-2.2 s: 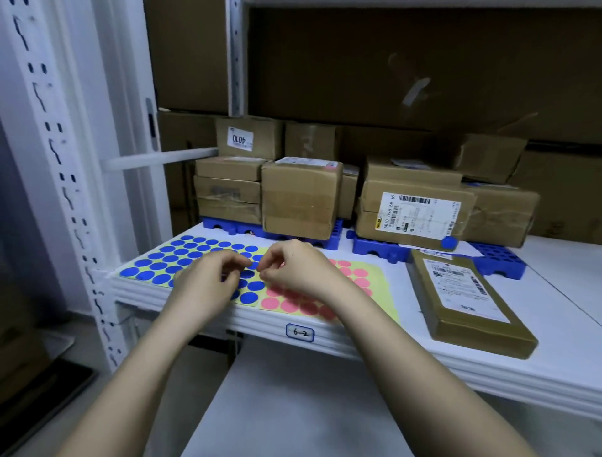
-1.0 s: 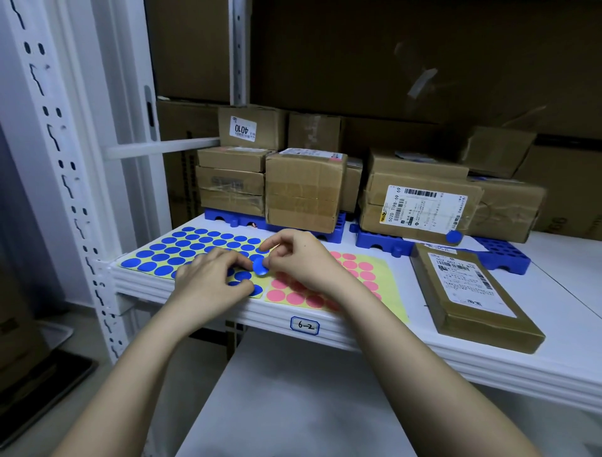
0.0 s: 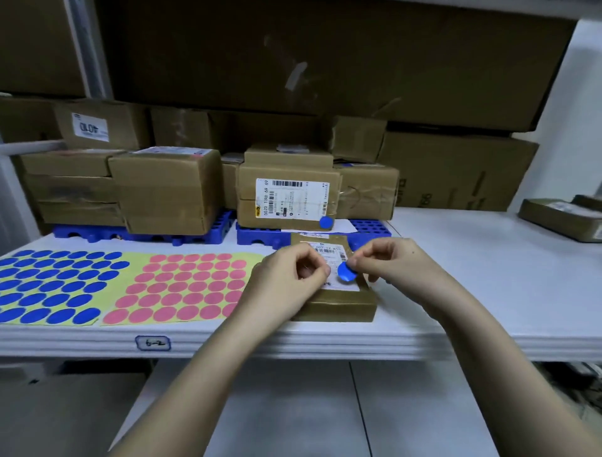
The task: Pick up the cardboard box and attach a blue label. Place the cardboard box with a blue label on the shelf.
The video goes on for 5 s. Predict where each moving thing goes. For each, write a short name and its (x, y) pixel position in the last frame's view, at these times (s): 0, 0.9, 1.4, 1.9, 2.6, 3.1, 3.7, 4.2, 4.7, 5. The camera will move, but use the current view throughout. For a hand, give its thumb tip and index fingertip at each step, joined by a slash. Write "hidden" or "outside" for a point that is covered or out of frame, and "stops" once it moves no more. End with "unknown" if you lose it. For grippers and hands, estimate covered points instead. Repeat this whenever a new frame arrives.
flat cardboard box with white label: (331, 279) (331, 279) (331, 279) (331, 279) (333, 266) (346, 219) (319, 139) (299, 135) (302, 135) (305, 138)
round blue sticker: (346, 272) (354, 292) (354, 292) (354, 292) (362, 289) (375, 254) (343, 154) hidden hidden hidden
left hand: (329, 267)/(328, 274) (335, 277)/(334, 284) (336, 278)/(338, 284) (328, 268)/(334, 265) (312, 263)/(299, 248) (329, 231)/(308, 192) (311, 151)/(285, 137) (296, 126)/(277, 134) (303, 138)/(280, 142) (294, 135)/(276, 138)
right hand: (346, 263)/(346, 267) (349, 284)/(356, 288) (342, 274)/(350, 269) (357, 263)/(357, 265) (352, 263)/(344, 254) (366, 230)/(369, 209) (337, 139)/(343, 145) (313, 123)/(324, 130) (320, 133)/(329, 132) (331, 136)/(332, 134)

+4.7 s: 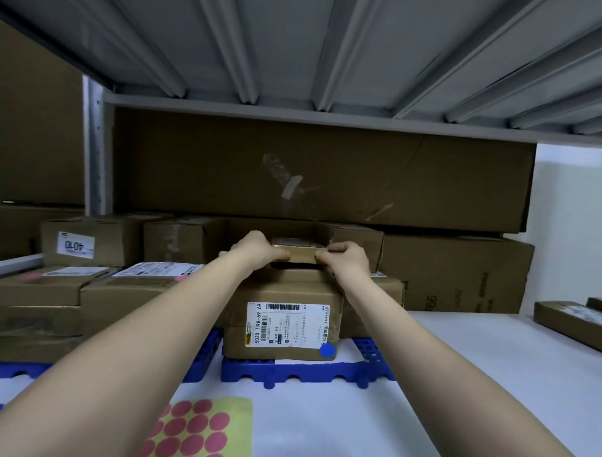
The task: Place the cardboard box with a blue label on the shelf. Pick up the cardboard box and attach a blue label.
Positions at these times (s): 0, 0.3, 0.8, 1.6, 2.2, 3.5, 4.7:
cardboard box marked 5-2: (572, 321) (572, 321) (572, 321) (572, 321) (572, 321) (572, 321) (554, 337)
left hand: (298, 254)/(275, 256) (290, 249)/(270, 251) (290, 252)/(272, 254) (272, 220)/(274, 225) (410, 263)/(396, 246) (549, 334)/(535, 307) (535, 342)/(515, 316)
right hand: (316, 248)/(326, 246) (328, 250)/(328, 247) (326, 253)/(322, 254) (344, 242)/(337, 243) (449, 259)/(442, 264) outside (564, 340)/(599, 329)

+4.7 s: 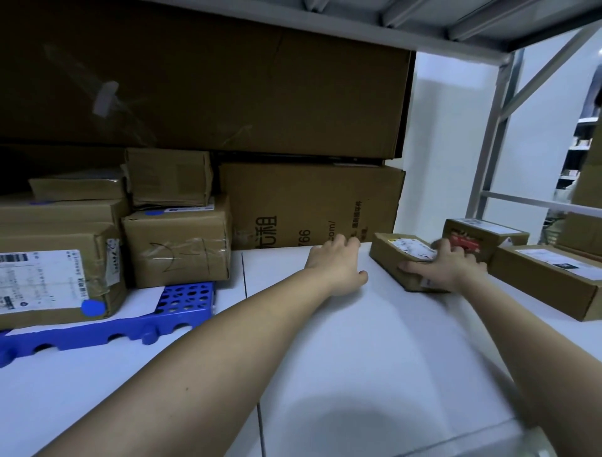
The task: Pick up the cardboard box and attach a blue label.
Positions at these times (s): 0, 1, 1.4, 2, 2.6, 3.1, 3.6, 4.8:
cardboard box marked 5-2: (409, 259) (164, 203) (100, 249) (78, 275) (78, 281) (97, 306) (171, 338) (149, 355)
left hand: (364, 267)/(355, 242) (76, 246)/(91, 213) outside outside outside outside (82, 349)/(84, 278) outside
right hand: (400, 262)/(436, 247) (192, 227)/(225, 200) (88, 280)/(137, 239) (61, 305)/(115, 247) (84, 307)/(133, 255) (101, 307)/(153, 247) (195, 308)/(203, 303) (75, 277)/(70, 285)

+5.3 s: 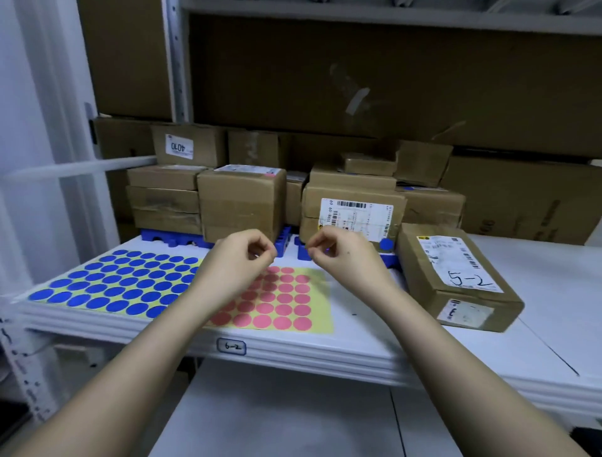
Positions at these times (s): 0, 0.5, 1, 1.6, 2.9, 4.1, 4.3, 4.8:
round blue sticker: (177, 314) (177, 314) (177, 314) (176, 310) (433, 245) (502, 292) stops
left hand: (272, 250)/(275, 257) (186, 263)/(194, 264) (166, 292)/(179, 284) (172, 294)/(180, 284) (429, 242)/(425, 232) (482, 275)/(484, 281) (483, 275)/(485, 280) (508, 310)/(500, 291)
right hand: (311, 249)/(305, 250) (210, 275)/(204, 277) (173, 311)/(175, 301) (173, 302)/(173, 300) (436, 237)/(441, 240) (504, 279)/(508, 290) (499, 280)/(509, 291) (498, 286)/(506, 291)

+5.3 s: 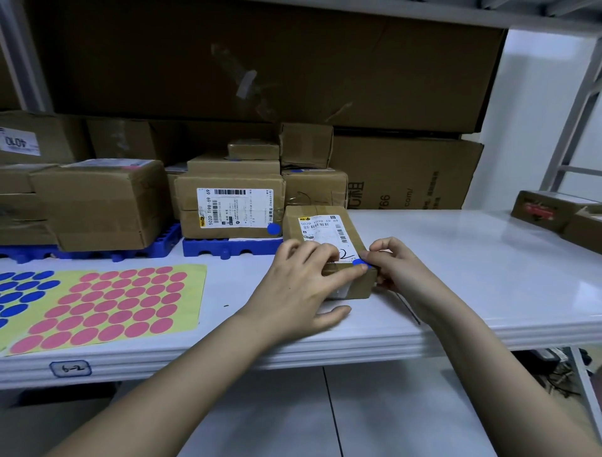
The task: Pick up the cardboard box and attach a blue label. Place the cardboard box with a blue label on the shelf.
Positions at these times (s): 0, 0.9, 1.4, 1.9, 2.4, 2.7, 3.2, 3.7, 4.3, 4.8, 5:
cardboard box marked 5-2: (331, 251) (331, 251) (329, 247) (330, 205) (283, 182) (255, 140) (242, 108) (246, 118) (252, 129) stops
round blue sticker: (359, 263) (359, 263) (361, 256) (365, 246) (315, 192) hidden hidden hidden hidden hidden hidden
left hand: (348, 300)/(357, 262) (323, 245)/(316, 226) (315, 239)/(317, 237) (310, 239)/(284, 193) (266, 201)/(240, 157) (235, 143)/(207, 122) (223, 102)/(217, 106) (226, 112)/(223, 115) (249, 151)/(229, 123) stops
right hand: (357, 252)/(367, 250) (372, 236)/(368, 243) (352, 240)/(347, 236) (356, 226)/(362, 202) (310, 177)/(316, 166) (277, 124)/(295, 121) (242, 77)/(265, 80) (255, 92)/(263, 99) (263, 114)/(272, 111) (261, 118)/(271, 111) (259, 120)/(270, 109)

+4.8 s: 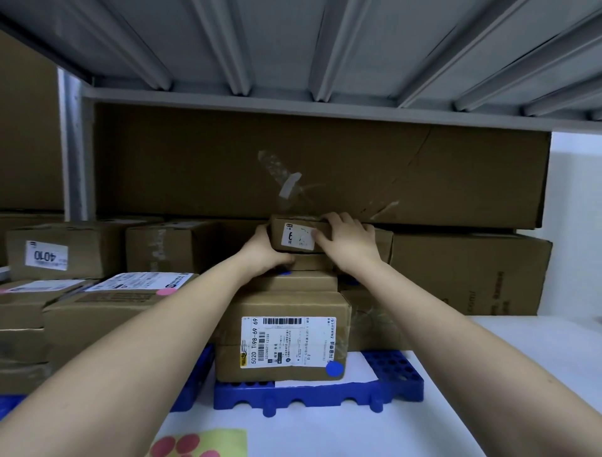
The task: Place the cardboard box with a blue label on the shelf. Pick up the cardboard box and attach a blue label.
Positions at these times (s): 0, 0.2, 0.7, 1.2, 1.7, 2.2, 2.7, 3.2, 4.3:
left hand: (295, 263)/(279, 233) (294, 263)/(276, 233) (283, 220)/(274, 188) (426, 270)/(412, 238) (585, 354)/(548, 287) outside outside outside (562, 343)/(488, 332)
right hand: (315, 226)/(324, 216) (312, 228)/(323, 215) (333, 224)/(339, 211) (464, 268)/(462, 259) outside outside outside outside (586, 420)/(587, 349)

